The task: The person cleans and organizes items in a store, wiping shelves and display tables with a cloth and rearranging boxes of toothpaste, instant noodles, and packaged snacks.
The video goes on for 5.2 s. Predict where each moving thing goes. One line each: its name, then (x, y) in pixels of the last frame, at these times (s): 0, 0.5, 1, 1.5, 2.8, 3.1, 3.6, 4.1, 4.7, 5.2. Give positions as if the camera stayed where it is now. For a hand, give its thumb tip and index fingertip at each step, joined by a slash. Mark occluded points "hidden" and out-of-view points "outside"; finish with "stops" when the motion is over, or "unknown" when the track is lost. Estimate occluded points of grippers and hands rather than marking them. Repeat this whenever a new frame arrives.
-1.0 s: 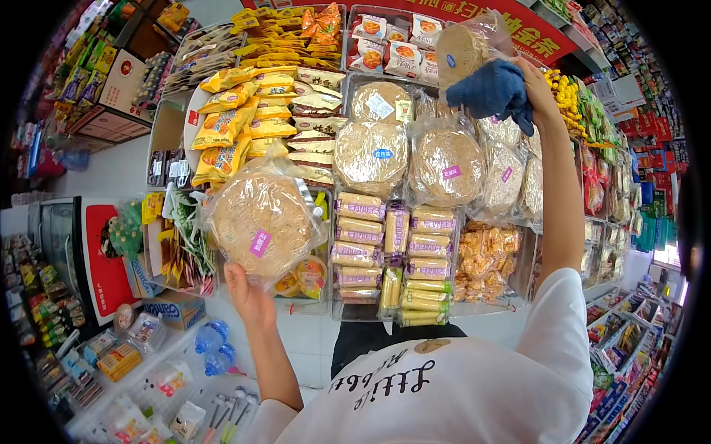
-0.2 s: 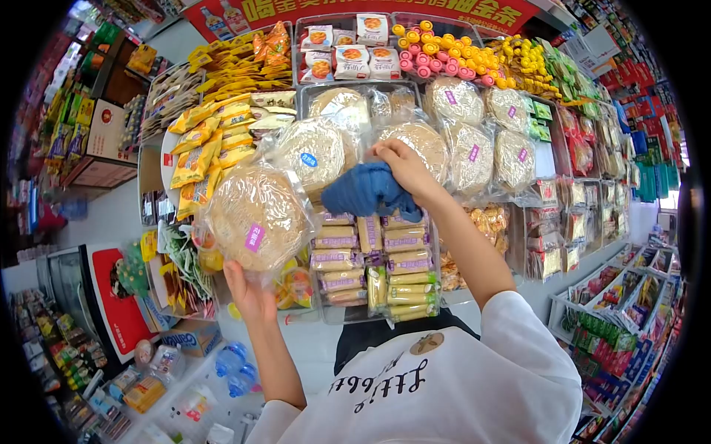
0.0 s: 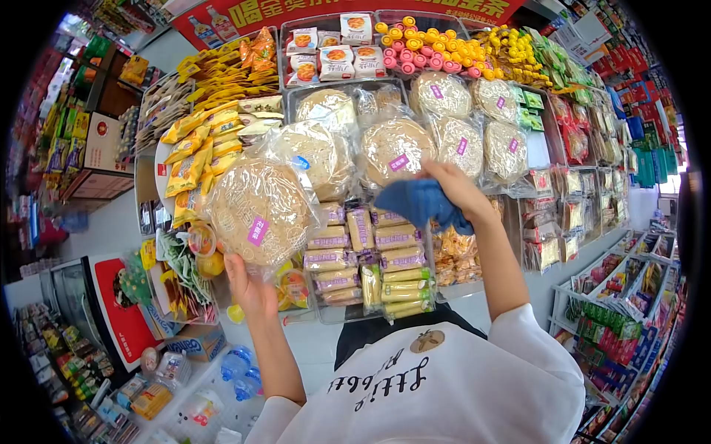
blue cloth: (422, 203) (396, 207) (444, 167) (397, 137) (516, 240) (524, 241) (509, 242) (417, 228) (408, 231) (327, 331)
round flatbread pack with purple label: (259, 210) (283, 208) (293, 209) (303, 210) (456, 90) (448, 91) (454, 96) stops
round flatbread pack with purple label: (397, 151) (395, 148) (418, 118) (382, 94) stops
left hand: (229, 257)/(232, 239) (255, 256)/(256, 237) unknown
right hand: (421, 160)/(414, 178) (410, 167)/(391, 188) (455, 116)/(440, 121) (395, 103)/(387, 118) (534, 210)/(522, 206) (535, 211)/(523, 207) (519, 209)/(504, 204) (416, 191)/(414, 181) (413, 193)/(408, 188) (324, 352)/(313, 306)

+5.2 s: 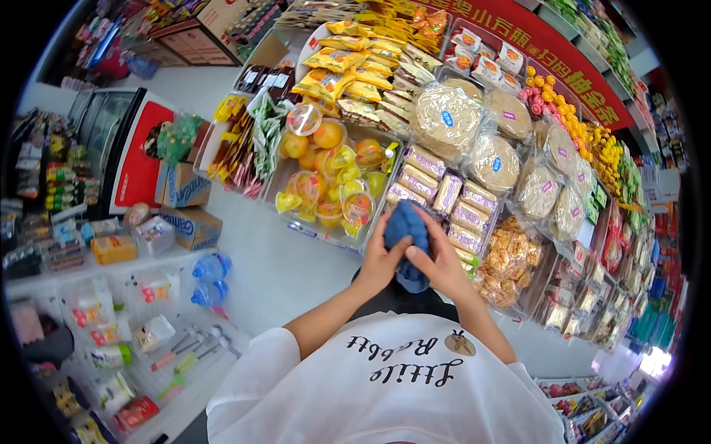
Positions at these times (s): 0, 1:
blue cloth: (408, 242) (322, 267)
left hand: (408, 240)/(395, 210) (259, 326)/(261, 306)
right hand: (407, 252)/(414, 210) (315, 254)/(322, 242)

